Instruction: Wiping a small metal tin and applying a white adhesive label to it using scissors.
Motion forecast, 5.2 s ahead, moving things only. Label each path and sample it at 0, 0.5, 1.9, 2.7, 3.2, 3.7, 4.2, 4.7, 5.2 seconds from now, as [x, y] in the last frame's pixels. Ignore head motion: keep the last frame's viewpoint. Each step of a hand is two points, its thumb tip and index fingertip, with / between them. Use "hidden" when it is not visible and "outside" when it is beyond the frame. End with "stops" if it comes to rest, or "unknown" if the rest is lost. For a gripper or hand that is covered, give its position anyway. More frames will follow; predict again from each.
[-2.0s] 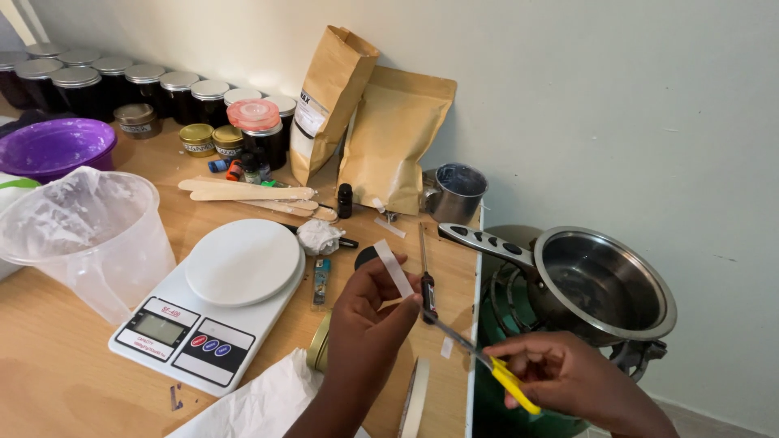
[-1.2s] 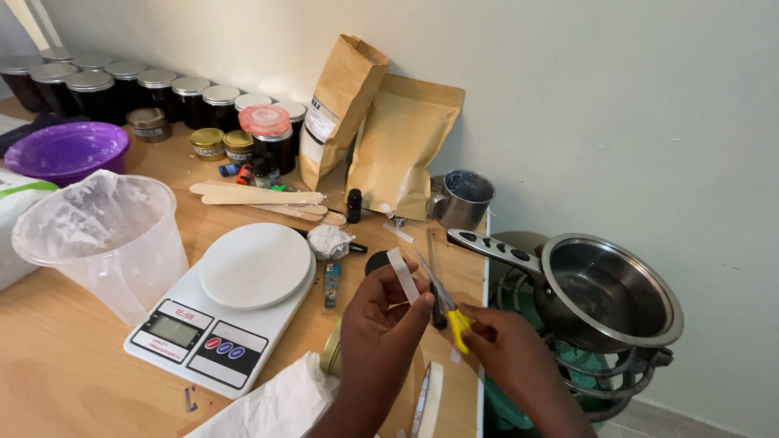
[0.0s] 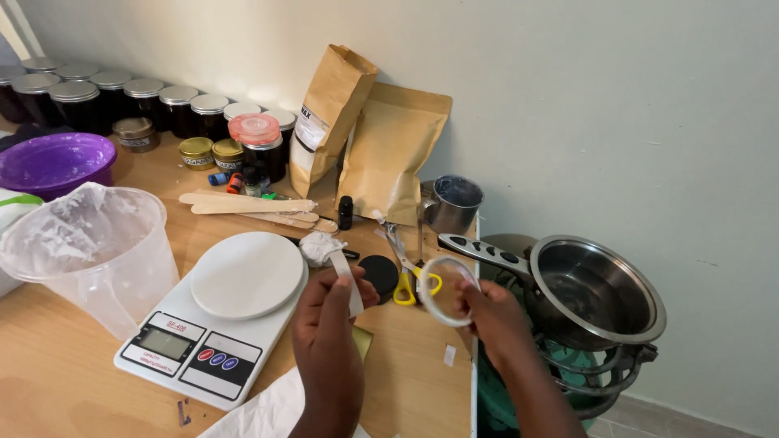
roll of white tape: [448, 291] [418, 269] stops
white adhesive label strip: [346, 281] [365, 288] [485, 352] [465, 333] [416, 353] [399, 376] [431, 330] [445, 327] [441, 333]
small gold metal tin: [360, 344] hidden [381, 346] [446, 322] stops
left hand: [341, 282]/[359, 281] [366, 289]/[382, 294] [374, 382]/[394, 318] [457, 320]/[433, 387] [389, 373]/[381, 385] [377, 394]/[368, 405] [408, 319]/[399, 339] [422, 318]/[421, 336] [417, 326]/[408, 346]
right hand: [467, 284]/[452, 289] [448, 265]/[460, 293] [485, 333]/[481, 319] [458, 328]/[464, 318] [444, 338]/[440, 327] [421, 351]/[418, 344] [459, 323]/[449, 324] [469, 324]/[464, 320] [467, 328]/[461, 322]

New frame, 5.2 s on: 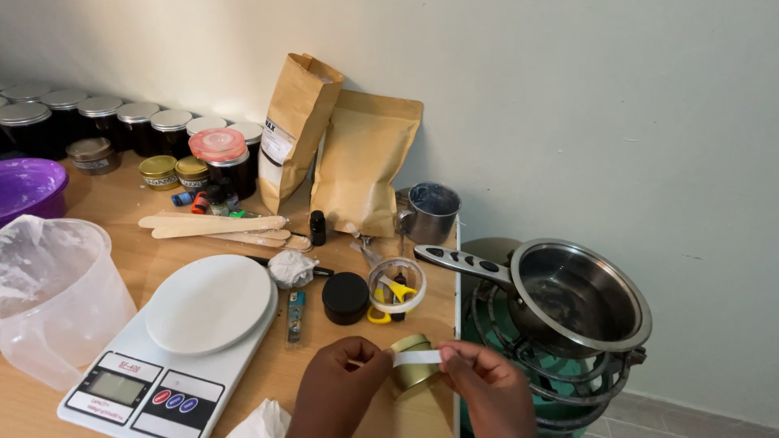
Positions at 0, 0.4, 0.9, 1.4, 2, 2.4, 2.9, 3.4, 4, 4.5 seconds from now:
white adhesive label strip: [417, 358] [413, 360] [420, 355] [431, 356] [433, 358] [436, 359] [436, 366] [437, 371] stops
small gold metal tin: [413, 361] [413, 361] [416, 360] [413, 347] [422, 342] [425, 347] [422, 352] stops
left hand: [390, 353]/[381, 376] [388, 358]/[378, 379] [392, 348]/[384, 364] [401, 360]/[396, 370] [401, 358]/[390, 372] [404, 361]/[391, 374] [402, 363]/[381, 378] [403, 370]/[384, 384] [406, 372]/[387, 385] [406, 373]/[391, 386]
right hand: [445, 350]/[439, 343] [442, 350]/[440, 349] [451, 347]/[446, 348] [464, 339]/[456, 345] [471, 344]/[461, 346] [477, 348]/[469, 349] [476, 349]/[467, 353] [476, 353]/[466, 360] stops

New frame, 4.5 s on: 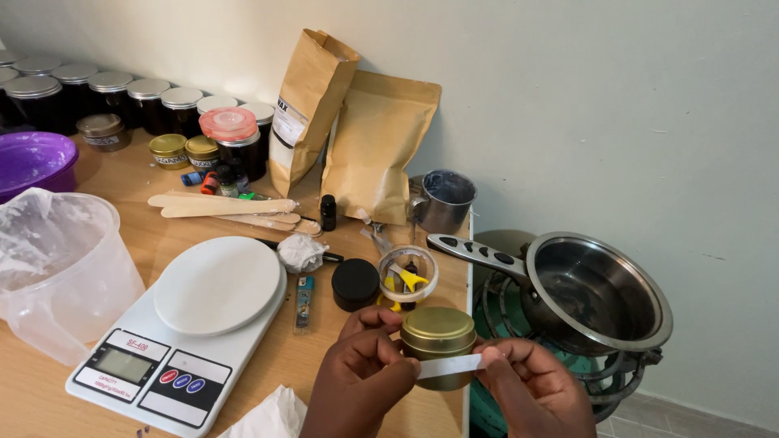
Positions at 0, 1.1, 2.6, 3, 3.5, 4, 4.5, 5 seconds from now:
white adhesive label strip: [449, 366] [451, 365] [460, 365] [452, 357] [451, 391] [452, 406] [450, 414] [440, 403]
small gold metal tin: [438, 347] [440, 348] [448, 349] [443, 347] [431, 368] [439, 381] [438, 385] [433, 385]
left hand: [416, 363]/[401, 376] [416, 360]/[400, 376] [420, 355]/[394, 336] [412, 353]/[411, 303] [462, 407]/[430, 324] [444, 421]/[425, 319] [430, 431]/[425, 325] [421, 407]/[445, 325]
right hand: [489, 350]/[483, 353] [493, 350]/[484, 354] [511, 351]/[499, 356] [505, 346]/[497, 356] [498, 352]/[482, 362] [496, 382]/[494, 384] [491, 384]/[492, 385] [483, 382]/[481, 367]

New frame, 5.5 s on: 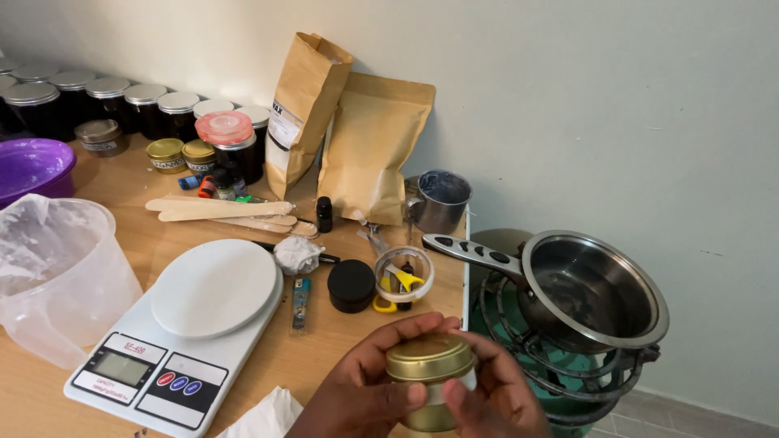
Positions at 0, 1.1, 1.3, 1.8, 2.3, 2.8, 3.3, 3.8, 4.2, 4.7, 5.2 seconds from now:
white adhesive label strip: [437, 392] [435, 359] [404, 375] [397, 370] [391, 375] [364, 388] [363, 386] [363, 386] [363, 386] [363, 386] [377, 379]
small gold metal tin: [431, 378] [431, 358] [402, 374] [395, 372] [390, 376] [364, 392] [364, 390] [364, 390] [364, 390] [364, 390] [376, 384]
black pen: [324, 258] [324, 258] [324, 258] [324, 258] [324, 258] [324, 258] [313, 261] [295, 265] [428, 380] [458, 332] [428, 367]
black pen cap: hidden hidden hidden hidden hidden hidden hidden hidden [402, 354] [326, 291] [328, 310]
left hand: [421, 388]/[436, 322] [402, 334]/[420, 304] [346, 282]/[351, 260] unknown
right hand: [448, 383]/[453, 336] [423, 379]/[449, 305] [395, 391]/[431, 339] [389, 390]/[420, 336] [378, 399]/[409, 339] [358, 416]/[396, 334] [366, 409]/[386, 346] [386, 406]/[413, 329] [430, 393]/[419, 373] [465, 366]/[474, 320] [377, 411]/[414, 352]

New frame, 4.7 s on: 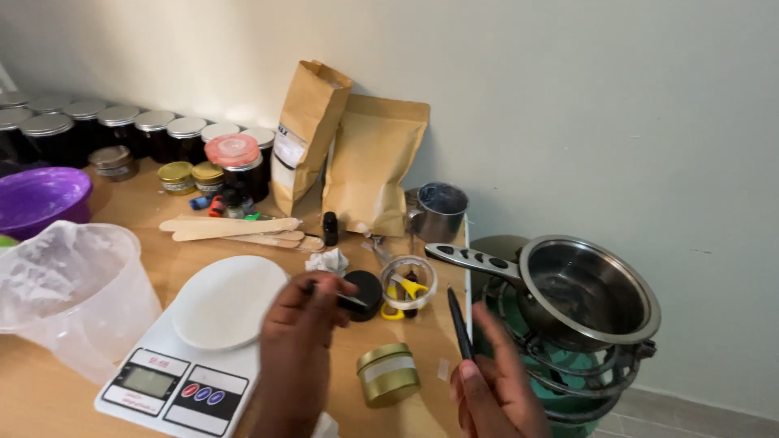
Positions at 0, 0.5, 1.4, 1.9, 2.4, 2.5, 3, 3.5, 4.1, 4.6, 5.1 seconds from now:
white adhesive label strip: [388, 367] [392, 371] [409, 320] [431, 344] [411, 345] [408, 351] [387, 367] [400, 370] [418, 366] [387, 367] [387, 367]
small gold metal tin: [388, 374] [391, 377] [409, 323] [430, 346] [412, 347] [409, 352] [390, 369] [402, 372] [416, 368] [388, 371] [388, 371]
black pen: [461, 331] [436, 364] [441, 336] [457, 342] [449, 337] [450, 340] [442, 346] [447, 345] [459, 343] [427, 347] [477, 330]
black pen cap: [341, 298] [342, 316] hidden hidden hidden hidden hidden hidden [369, 363] [393, 309] [382, 302]
left hand: [327, 285]/[331, 283] [349, 315]/[355, 308] [416, 332]/[407, 317] [441, 383]/[421, 321] [429, 369]/[414, 322] [428, 375]/[414, 328] [415, 386]/[421, 333] [404, 432]/[423, 339] [372, 396]/[381, 362] [387, 309]/[388, 299] [370, 299]/[372, 293]
right hand: [469, 361]/[475, 320] [392, 405]/[423, 351] [406, 358]/[427, 325] [419, 371]/[439, 337] [410, 371]/[434, 330] [411, 376]/[433, 334] [413, 377]/[430, 333] [412, 379]/[429, 332] [426, 374]/[441, 330] [426, 392]/[421, 319] [464, 337]/[476, 315]

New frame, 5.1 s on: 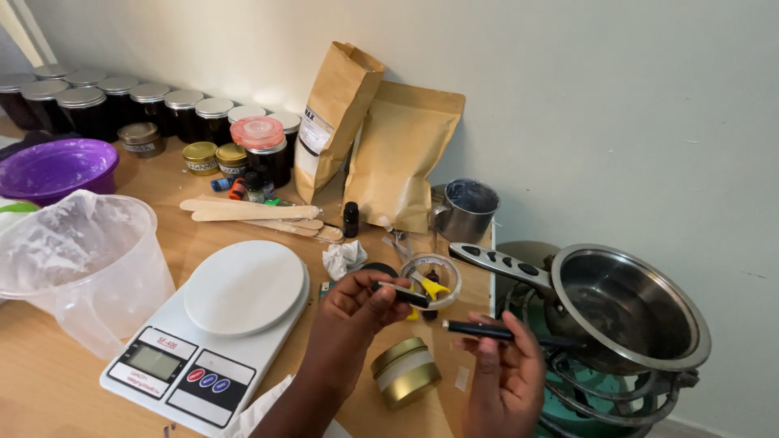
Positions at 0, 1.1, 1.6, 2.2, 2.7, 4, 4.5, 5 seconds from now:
white adhesive label strip: [404, 367] [404, 367] [425, 352] [441, 340] [424, 346] [422, 355] stops
small gold metal tin: [405, 371] [405, 371] [405, 371] [425, 343] [422, 346] [420, 351] stops
black pen: [505, 333] [472, 329] [460, 330] [508, 343] [497, 356] [472, 395] [502, 387] [487, 385]
black pen cap: [403, 293] [424, 323] [420, 338] [550, 399] [518, 412] hidden [566, 413] [549, 414]
left hand: [391, 289]/[393, 283] [428, 329]/[415, 319] [444, 400]/[426, 290] [425, 376]/[440, 320] [430, 362]/[426, 320] [430, 373]/[437, 328] stops
right hand: [490, 340]/[505, 316] [466, 344]/[479, 314] [457, 338]/[472, 316] [528, 352]/[512, 304] [477, 333]/[475, 312] [451, 380]/[453, 360] [451, 363]/[455, 359] [439, 360]/[441, 360]

